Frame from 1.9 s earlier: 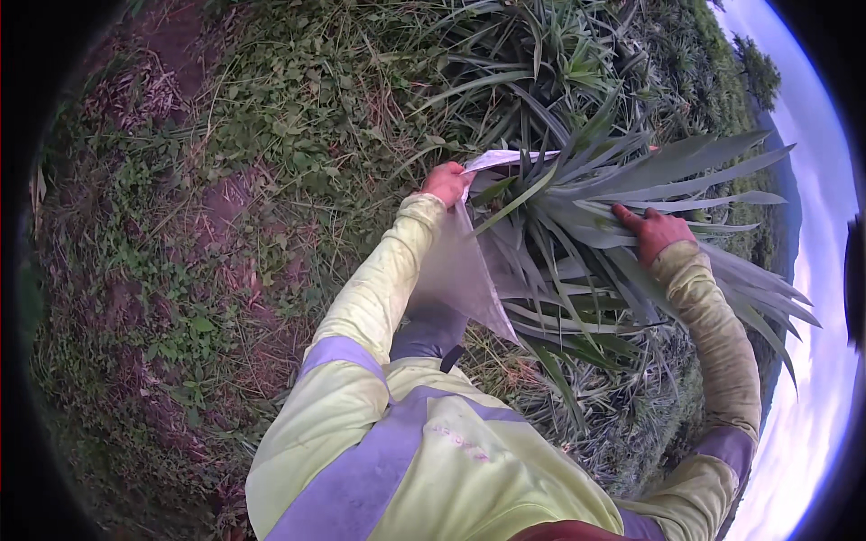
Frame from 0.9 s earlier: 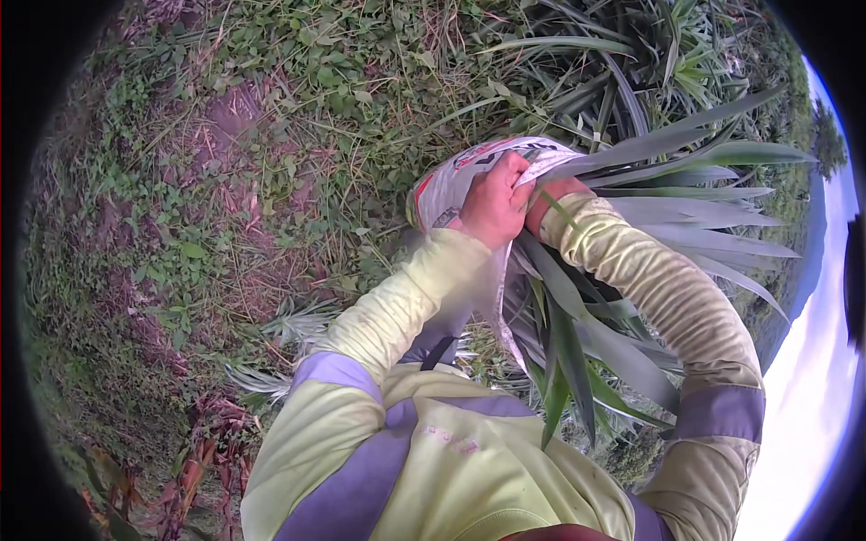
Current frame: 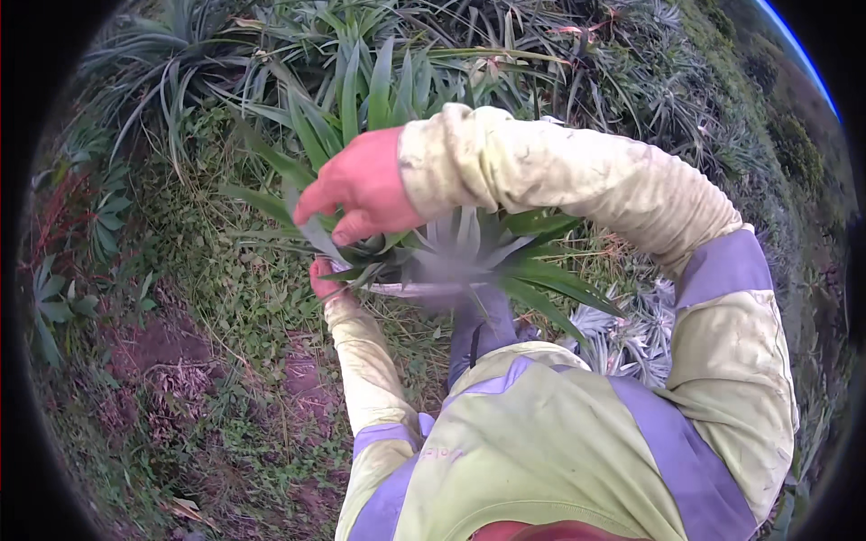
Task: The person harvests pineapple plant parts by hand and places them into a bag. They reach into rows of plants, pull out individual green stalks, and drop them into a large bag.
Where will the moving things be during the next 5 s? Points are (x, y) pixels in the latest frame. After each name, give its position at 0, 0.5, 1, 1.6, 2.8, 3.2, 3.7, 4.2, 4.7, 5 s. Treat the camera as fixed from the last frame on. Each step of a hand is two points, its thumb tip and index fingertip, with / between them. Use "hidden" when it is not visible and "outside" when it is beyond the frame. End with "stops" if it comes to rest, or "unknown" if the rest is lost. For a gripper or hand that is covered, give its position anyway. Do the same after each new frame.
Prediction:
white Hog Grower feed sack: (399, 287) (460, 222) (460, 222) (460, 222) (460, 222) (460, 222) (445, 254) (408, 269) (419, 272) (333, 281)
small pineapple sucker with pale pink base: hidden hidden (565, 401) (585, 374) (677, 239) (683, 221) (388, 294) (437, 259) (441, 254) hidden
left hand: (317, 252)/(325, 250) (430, 314)/(420, 303) (457, 305)/(449, 271) (454, 307)/(451, 273) (669, 234)/(652, 201) (513, 284)/(509, 277) (407, 276)/(410, 285) (433, 287)/(440, 286) (418, 286)/(419, 289) (377, 313)/(385, 306)
right hand: (361, 229)/(330, 209) (606, 399)/(606, 399) (539, 393)/(542, 397) (564, 379)/(562, 388) (661, 309)/(702, 267) (729, 269)/(737, 233) (465, 228)/(404, 245) (432, 252)/(419, 251) (404, 274)/(404, 268) (384, 314)/(374, 307)

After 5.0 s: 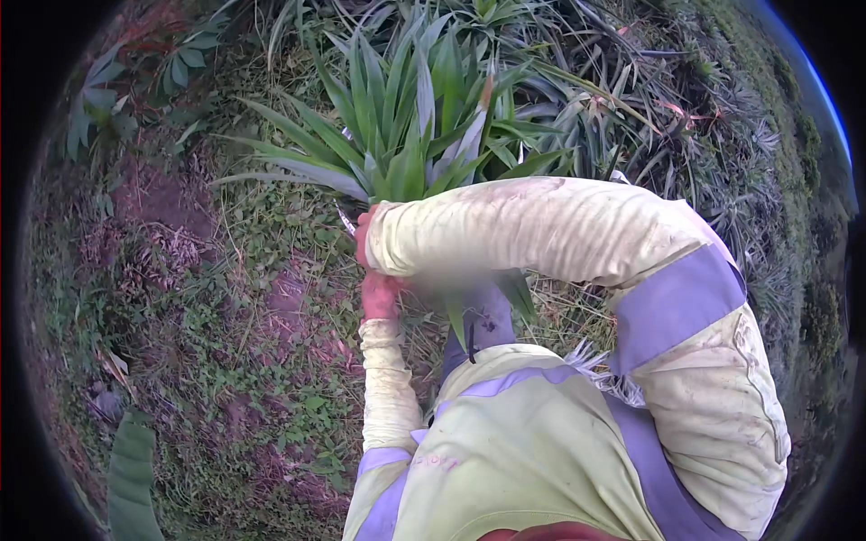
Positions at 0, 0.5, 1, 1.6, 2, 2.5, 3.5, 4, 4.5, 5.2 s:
white Hog Grower feed sack: (355, 225) (465, 209) (465, 209) (465, 209) (465, 209) (465, 209) (465, 209) (465, 209) (456, 257) (475, 256)
large silvery pineapple sucker with rooted base: (571, 371) (571, 371) (571, 371) (566, 366) (572, 366) (624, 342) (644, 274) (633, 264) (676, 236) (535, 111)
left hand: (384, 268)/(394, 266) (475, 297)/(468, 290) (470, 319)/(464, 313) (453, 325)/(449, 319) (448, 329)/(445, 322) (556, 358)/(593, 318) (635, 233)/(635, 211) (533, 191)/(545, 200) (514, 220)/(527, 225) (538, 244)/(549, 252)
right hand: (394, 266)/(387, 257) (572, 351)/(574, 350) (490, 402)/(491, 396) (549, 372)/(552, 374) (554, 374)/(553, 375) (600, 371)/(602, 373) (629, 343)/(654, 311) (635, 318)/(650, 296) (717, 298)/(726, 248) (522, 183)/(520, 168)

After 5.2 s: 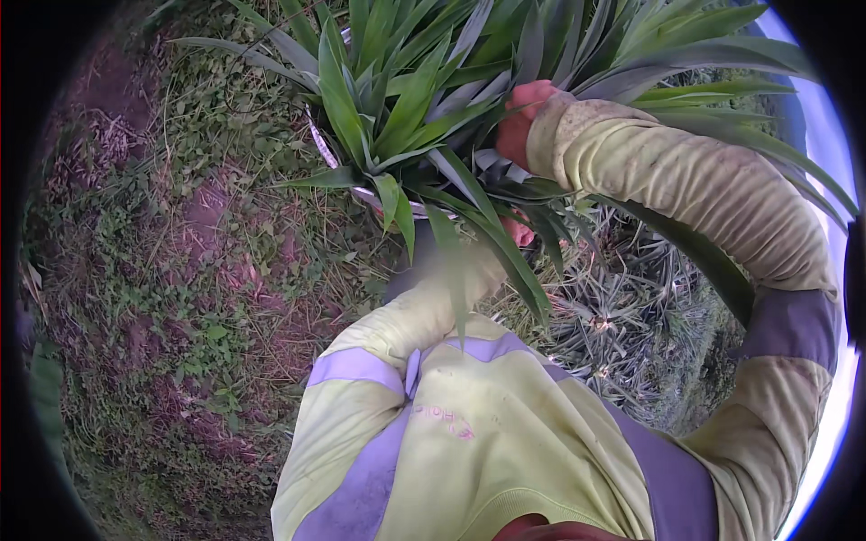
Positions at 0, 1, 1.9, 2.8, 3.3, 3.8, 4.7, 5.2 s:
white Hog Grower feed sack: (426, 206) (371, 194) (416, 156) (451, 153) (451, 153) (466, 200) stops
large silvery pineapple sucker with rooted base: (575, 88) (563, 97) (447, 42) (448, 53) (413, 26) hidden hidden hidden
pineapple sucker with broad silvery leaves: hidden hidden hidden hidden (379, 371) (379, 371) (377, 373) (467, 385)
left hand: (505, 213)/(512, 225) (493, 201)/(494, 203) (454, 130)/(493, 83) (434, 144)/(453, 117) (394, 116)/(414, 110) (444, 94)/(463, 87) (422, 251)/(414, 235) (470, 322)/(512, 310)
right hand: (528, 149)/(532, 134) (614, 166)/(587, 127) (462, 126)/(465, 129) (463, 131)/(463, 128) (474, 131)/(474, 129) (396, 364)/(392, 364) (381, 369)/(377, 368) (474, 416)/(473, 414)

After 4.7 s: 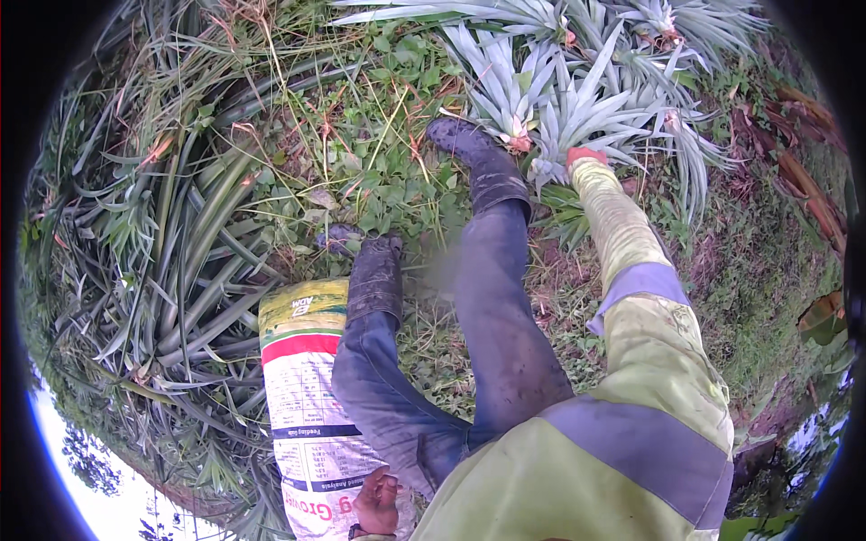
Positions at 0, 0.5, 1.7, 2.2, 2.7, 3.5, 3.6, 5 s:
white Hog Grower feed sack: (314, 413) (314, 413) (314, 413) (314, 413) (328, 438) (340, 401) (343, 400) (337, 398)
pineapple sucker with broad silvery leaves: (575, 122) (543, 177) hidden hidden outside (372, 519) (374, 515) (378, 511)
left hand: (393, 480)/(387, 470) (400, 476)/(307, 446) outside unknown
right hand: (570, 158)/(571, 155) (637, 389)/(635, 362) unknown

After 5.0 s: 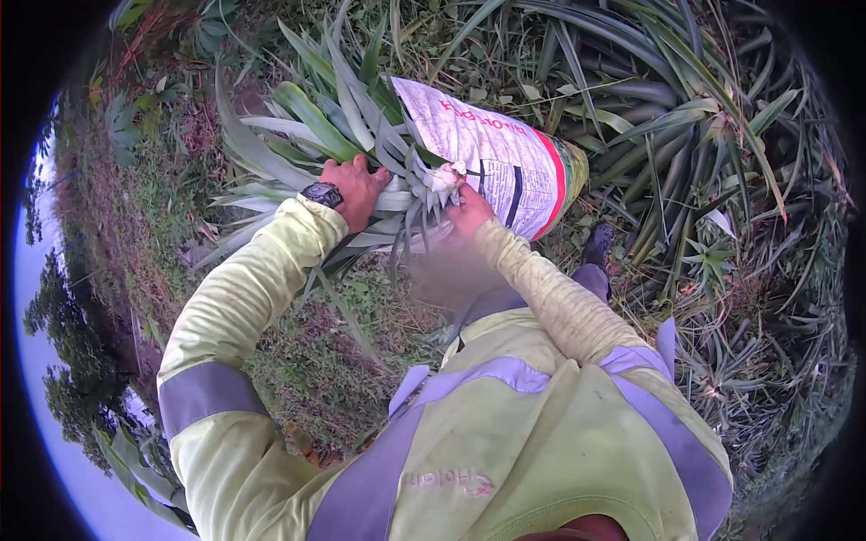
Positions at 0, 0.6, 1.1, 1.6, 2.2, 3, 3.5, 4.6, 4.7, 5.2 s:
white Hog Grower feed sack: (494, 165) (492, 160) (494, 165) (503, 170) (504, 161) (505, 155) (502, 153) (393, 159) stops
pineapple sucker with broad silvery leaves: (379, 176) (356, 170) (385, 165) (385, 170) (374, 174) (373, 175) (362, 175) hidden hidden hidden
left hand: (358, 207)/(379, 178) (339, 195)/(351, 166) (348, 189)/(357, 164) (369, 217)/(377, 171) (426, 202)/(421, 192) (431, 217)/(447, 186) (426, 201)/(442, 178) (479, 335)/(490, 328) (495, 330)/(502, 319) (489, 358)/(494, 343)
right hand: (451, 207)/(457, 187) (444, 184)/(433, 174) (452, 200)/(456, 212) (451, 185)/(450, 189) (456, 209)/(458, 204) (453, 200)/(461, 201) (456, 196)/(457, 194) (672, 271)/(667, 269) (683, 300)/(676, 299) (682, 315)/(678, 311)

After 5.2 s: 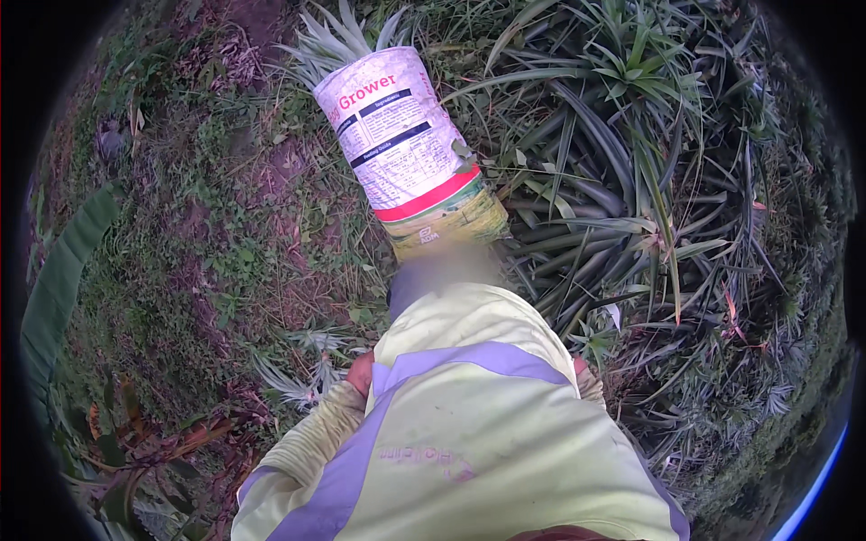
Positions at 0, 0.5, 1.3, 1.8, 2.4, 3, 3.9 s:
white Hog Grower feed sack: (403, 149) (403, 149) (403, 149) (403, 149) (403, 149) (403, 149) (330, 139)
left hand: (387, 362)/(393, 350) (371, 346)/(375, 337) (624, 146)/(619, 117) (358, 319)/(361, 328) (348, 313)/(352, 315) (384, 256)/(401, 266) (377, 133)/(358, 131)
right hand: (565, 375)/(561, 371) (549, 349)/(545, 345) (511, 258)/(512, 264) (543, 282)/(540, 287) (457, 163)/(460, 167) (431, 61)/(435, 75) (383, 126)/(378, 91)

